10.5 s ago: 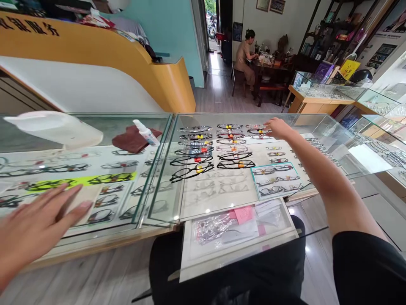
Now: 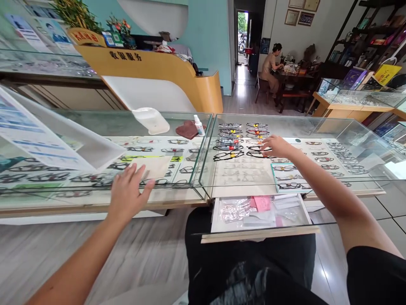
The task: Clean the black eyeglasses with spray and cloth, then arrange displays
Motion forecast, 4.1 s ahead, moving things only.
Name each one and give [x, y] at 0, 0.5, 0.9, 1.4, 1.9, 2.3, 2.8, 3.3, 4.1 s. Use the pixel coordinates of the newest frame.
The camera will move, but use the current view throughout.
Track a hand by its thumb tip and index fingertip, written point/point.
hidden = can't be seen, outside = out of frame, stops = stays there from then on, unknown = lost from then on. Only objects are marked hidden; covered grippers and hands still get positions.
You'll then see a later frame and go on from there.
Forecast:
black eyeglasses with yellow tag: [260, 154] [259, 151] [245, 209] [261, 187] [262, 188] stops
black thin-rimmed eyeglasses: [259, 148] [259, 145] [243, 203] [260, 183] [261, 180] [260, 182] [261, 178] stops
pale pink eyeglasses with orange tag: [256, 141] [256, 141] [256, 141] [256, 141] [256, 141] [256, 141] [256, 141] [258, 142] [254, 203]
pink translucent eyeglasses: [256, 136] [256, 136] [256, 136] [256, 136] [256, 136] [256, 136] [256, 136] [257, 137] [254, 197]
left hand: [152, 175]/[145, 166] [160, 186]/[155, 171] [179, 164]/[173, 152] [180, 164]/[171, 153] stops
right hand: [263, 152]/[262, 152] [262, 150]/[263, 154] [251, 205]/[252, 201] [262, 187]/[264, 188] [263, 188]/[266, 187] [262, 185]/[260, 179] [252, 193]/[252, 196] [257, 142]/[259, 142] [257, 203]/[259, 207]

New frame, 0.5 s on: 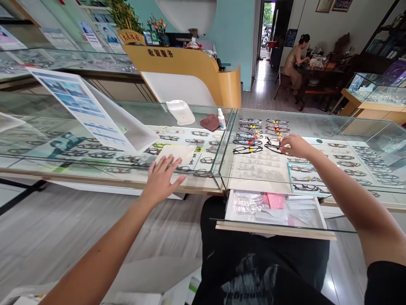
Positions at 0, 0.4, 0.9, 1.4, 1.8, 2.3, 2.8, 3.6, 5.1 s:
black eyeglasses with yellow tag: [277, 149] [259, 204] [274, 186] [275, 187] stops
black thin-rimmed eyeglasses: [277, 143] [257, 198] [273, 181] [274, 178] stops
pale pink eyeglasses with orange tag: [275, 137] [275, 137] [275, 137] [275, 137] [275, 137] [275, 137] [275, 139] [267, 201] [275, 172]
pink translucent eyeglasses: [276, 133] [276, 133] [276, 133] [276, 133] [276, 133] [276, 133] [275, 135] [267, 194] [275, 165]
left hand: [183, 173]/[180, 159] [200, 155]/[195, 143] [200, 155]/[194, 144] stops
right hand: [279, 148]/[280, 152] [264, 201]/[266, 198] [275, 186]/[276, 187] [276, 186]/[278, 186] [275, 184]/[273, 177] [266, 190]/[265, 193] [274, 140]/[277, 140] [270, 200]/[271, 205] [275, 170]/[275, 173]

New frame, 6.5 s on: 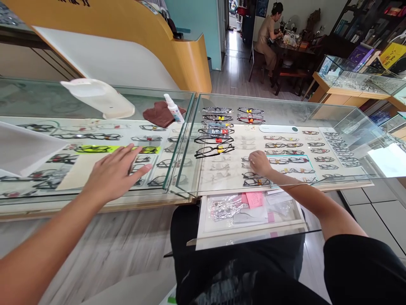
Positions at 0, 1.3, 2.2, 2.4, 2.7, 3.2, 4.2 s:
dark eyeglasses with red tag: [251, 120] [233, 173] [252, 149] [251, 152] stops
dark patterned eyeglasses with yellow tag: [251, 111] [251, 111] [251, 111] [251, 111] [251, 111] [251, 111] [242, 107]
right hand: [250, 163]/[247, 163] [246, 173]/[245, 175] [255, 150]/[252, 150] [255, 152]/[252, 152] [254, 153]/[252, 153] [229, 223]/[238, 219] [248, 115]/[242, 112]

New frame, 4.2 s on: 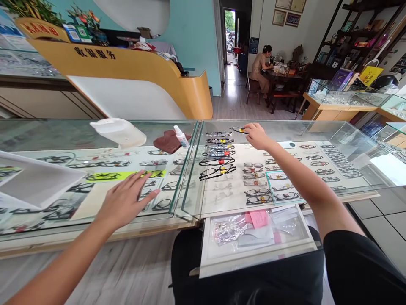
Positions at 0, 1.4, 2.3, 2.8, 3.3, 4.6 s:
dark patterned eyeglasses with yellow tag: [240, 130] [251, 163] [252, 163] stops
right hand: [246, 136]/[241, 134] [249, 159]/[249, 155] [252, 162]/[252, 163] [253, 159]/[251, 161] [253, 167]/[253, 167] [254, 176]/[254, 176]

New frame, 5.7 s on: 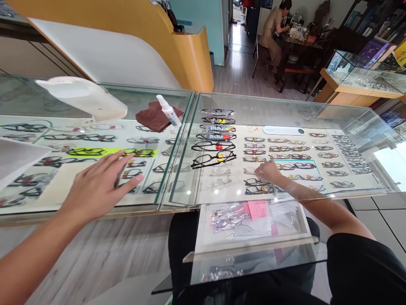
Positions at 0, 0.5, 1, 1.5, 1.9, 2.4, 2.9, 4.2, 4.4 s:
black round eyeglasses with yellow tag: [214, 158] [214, 158] [214, 158] [214, 158] [214, 158] [214, 158] [214, 158] [219, 192] [219, 194]
black eyeglasses with red tag: [213, 147] [213, 147] [213, 147] [213, 147] [213, 147] [213, 147] [211, 146] [218, 182] [218, 183]
right hand: [256, 172]/[257, 173] [255, 169]/[256, 168] [256, 179]/[258, 180] [258, 185]/[259, 184] [257, 189]/[261, 191] [245, 239]/[245, 238] [218, 155]/[220, 154] [223, 191]/[222, 192] [217, 194]/[218, 189]

